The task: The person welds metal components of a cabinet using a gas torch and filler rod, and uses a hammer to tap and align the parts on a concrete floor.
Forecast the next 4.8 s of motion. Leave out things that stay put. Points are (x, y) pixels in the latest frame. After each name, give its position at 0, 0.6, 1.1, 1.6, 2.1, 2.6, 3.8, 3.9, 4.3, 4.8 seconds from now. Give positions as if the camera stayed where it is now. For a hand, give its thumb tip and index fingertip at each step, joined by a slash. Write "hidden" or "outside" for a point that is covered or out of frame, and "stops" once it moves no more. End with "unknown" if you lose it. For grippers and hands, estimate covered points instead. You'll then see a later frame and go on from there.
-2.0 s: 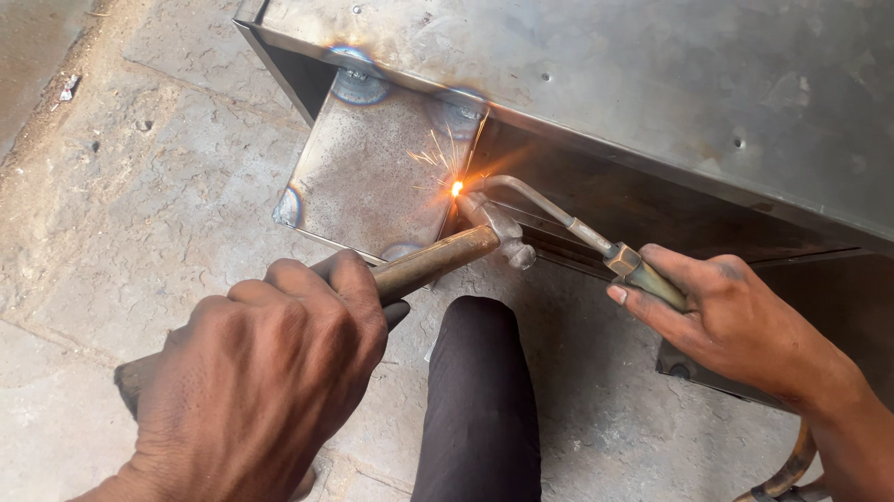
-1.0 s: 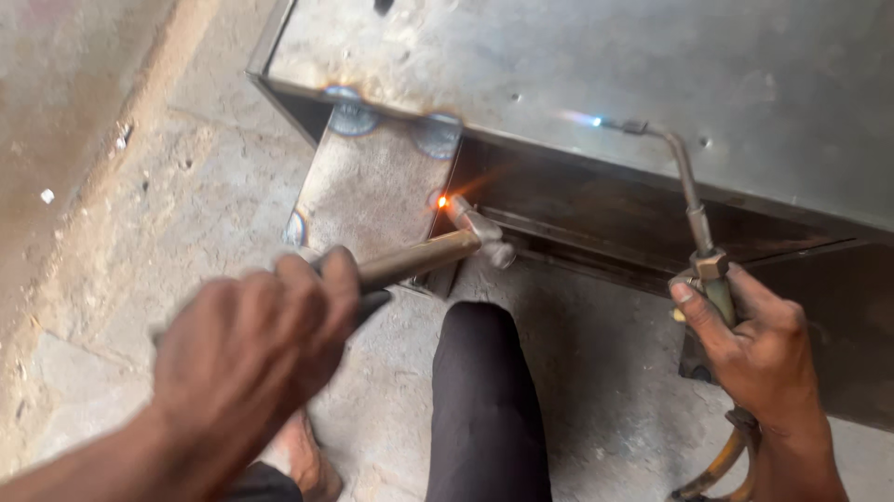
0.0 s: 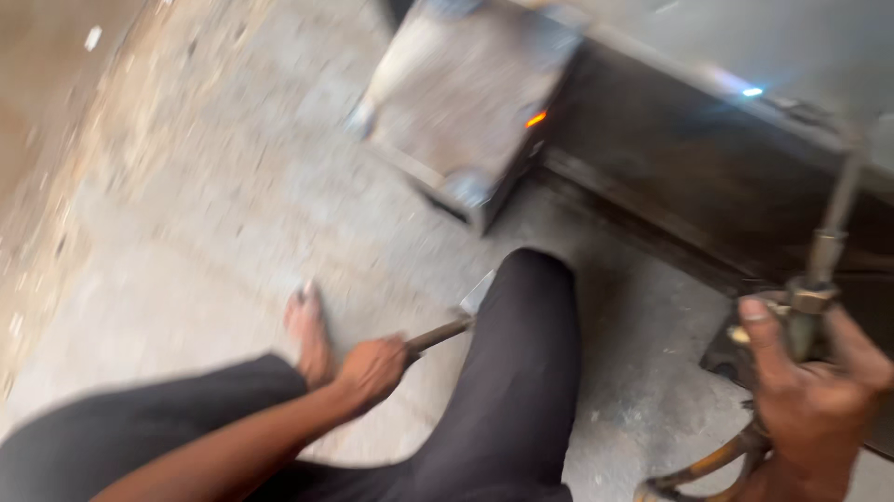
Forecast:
gas welding torch with orange hoses: (816, 286) (770, 283) (661, 286) (635, 264) (627, 261) (624, 262) (645, 273) (634, 270) stops
thin metal filler rod: hidden (353, 301) (157, 110) (355, 102) (398, 121) (420, 136) (425, 188) (449, 175) (502, 201) (498, 219)
left hand: (400, 353)/(391, 356) (354, 298)/(349, 305) (108, 151)/(73, 128) (495, 119)/(496, 99) (504, 136)/(507, 118) (504, 142)/(510, 124) (495, 163)/(521, 133) (489, 167)/(528, 128) (484, 180)/(552, 130) (472, 191)/(544, 141)
right hand: (756, 313)/(766, 324) (727, 294)/(735, 301) (639, 309)/(636, 303) (613, 290)/(613, 291) (607, 287)/(611, 291) (604, 289)/(609, 291) (619, 297)/(621, 294) (614, 297)/(619, 299) (605, 291)/(610, 294) (608, 293)/(612, 293)

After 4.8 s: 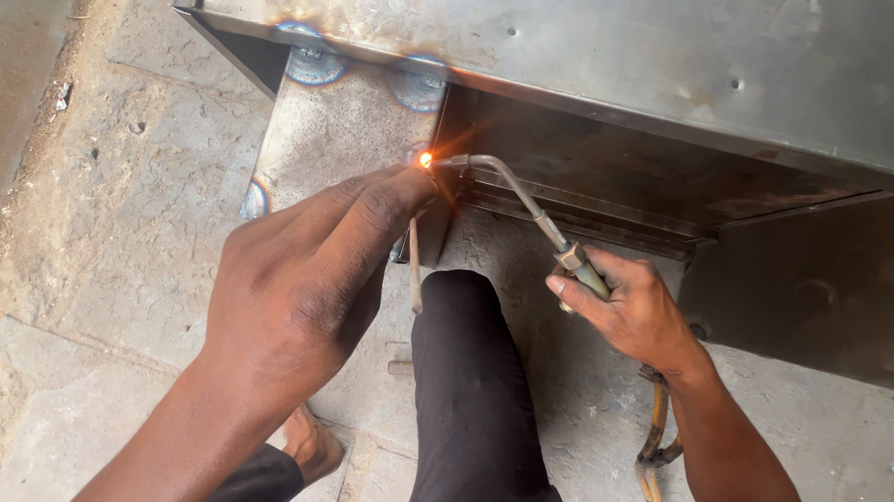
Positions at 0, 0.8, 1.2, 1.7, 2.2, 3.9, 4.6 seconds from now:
ball-peen hammer with wooden handle: (402, 368) (402, 368) (402, 368) (402, 368) (402, 368) (466, 279) (623, 377)
gas welding torch with orange hoses: (568, 257) (564, 258) (568, 260) (690, 252) outside outside outside
thin metal filler rod: (413, 251) (343, 291) hidden hidden hidden (526, 282) (526, 282)
left hand: (374, 232)/(427, 171) (382, 216)/(402, 194) (291, 392)/(284, 382) (238, 467)/(238, 468) (365, 303)/(378, 305) (487, 326)/(453, 321) (623, 371)/(659, 421)
right hand: (555, 285)/(560, 283) (551, 287)/(558, 279) (557, 290)/(559, 284) (656, 281)/(666, 279) (821, 485)/(827, 491) outside outside

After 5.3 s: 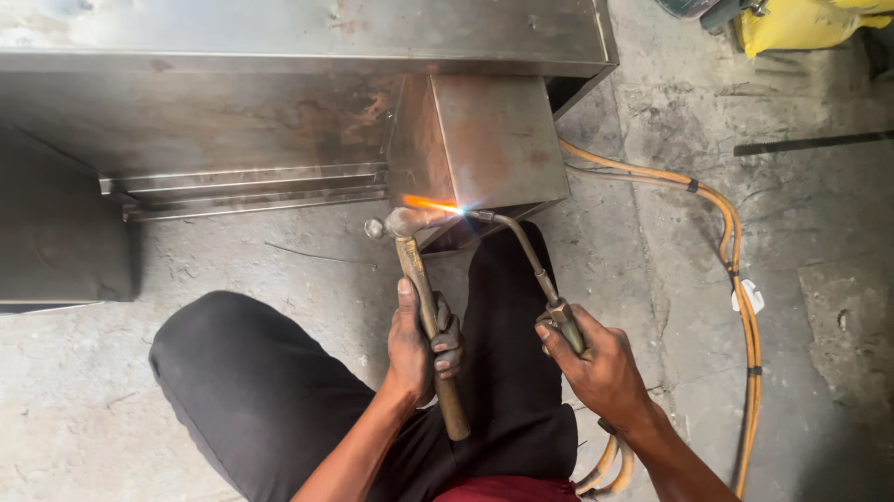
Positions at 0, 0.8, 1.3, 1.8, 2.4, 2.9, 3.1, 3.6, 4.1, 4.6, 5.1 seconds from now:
ball-peen hammer with wooden handle: (425, 310) (410, 310) (410, 311) (413, 312) (359, 342) outside outside (190, 405) hidden hidden hidden
gas welding torch with orange hoses: (556, 304) (553, 304) (553, 303) (555, 307) (681, 290) (639, 245) (650, 276) (666, 290) (579, 252) (541, 259) (546, 257)
thin metal filler rod: (316, 255) (316, 255) (316, 255) (316, 255) (316, 255) (316, 255) (316, 255) (331, 228) (360, 177) (436, 43) (405, 87)
left hand: (392, 281)/(435, 325) (384, 286)/(425, 334) (385, 285)/(427, 331) (385, 287)/(429, 333) (320, 312)/(372, 354) outside outside (249, 302)/(247, 298) (213, 267)/(209, 268) (302, 145)/(282, 137) (375, 144)/(366, 139)
right hand: (544, 330)/(545, 326) (540, 331)/(546, 325) (539, 329)/(545, 324) (542, 333)/(550, 328) (645, 308)/(654, 315) (613, 267)/(622, 279) (617, 284)/(626, 284) (615, 279)/(631, 286) (551, 281)/(569, 275) (530, 274)/(533, 279) (525, 285)/(531, 276)

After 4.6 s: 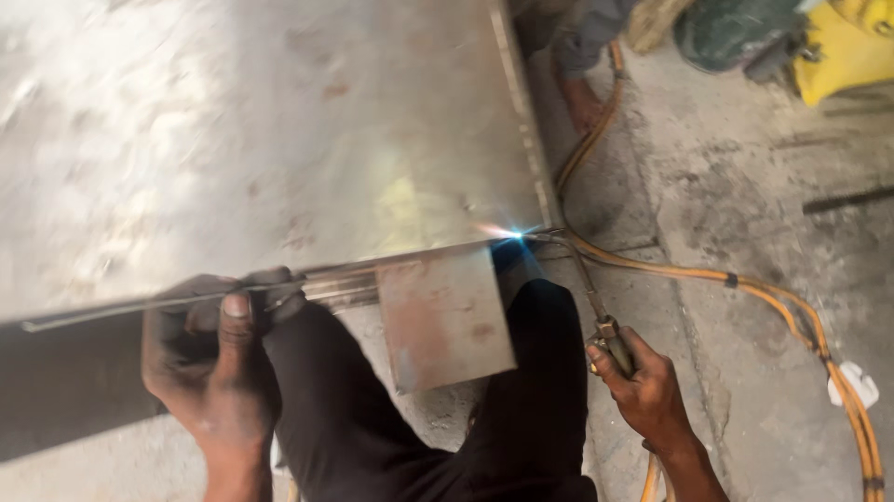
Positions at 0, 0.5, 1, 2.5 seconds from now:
gas welding torch with orange hoses: (606, 326) (616, 319) (591, 347) (581, 346)
thin metal filler rod: (168, 301) (283, 268) (289, 250) (393, 262)
left hand: (243, 297)/(226, 289) (324, 277)/(322, 266) (238, 271)/(261, 251) (409, 266)/(404, 253)
right hand: (591, 348)/(598, 351) (590, 357)/(599, 342) (571, 383)/(587, 362) (564, 370)/(576, 365)

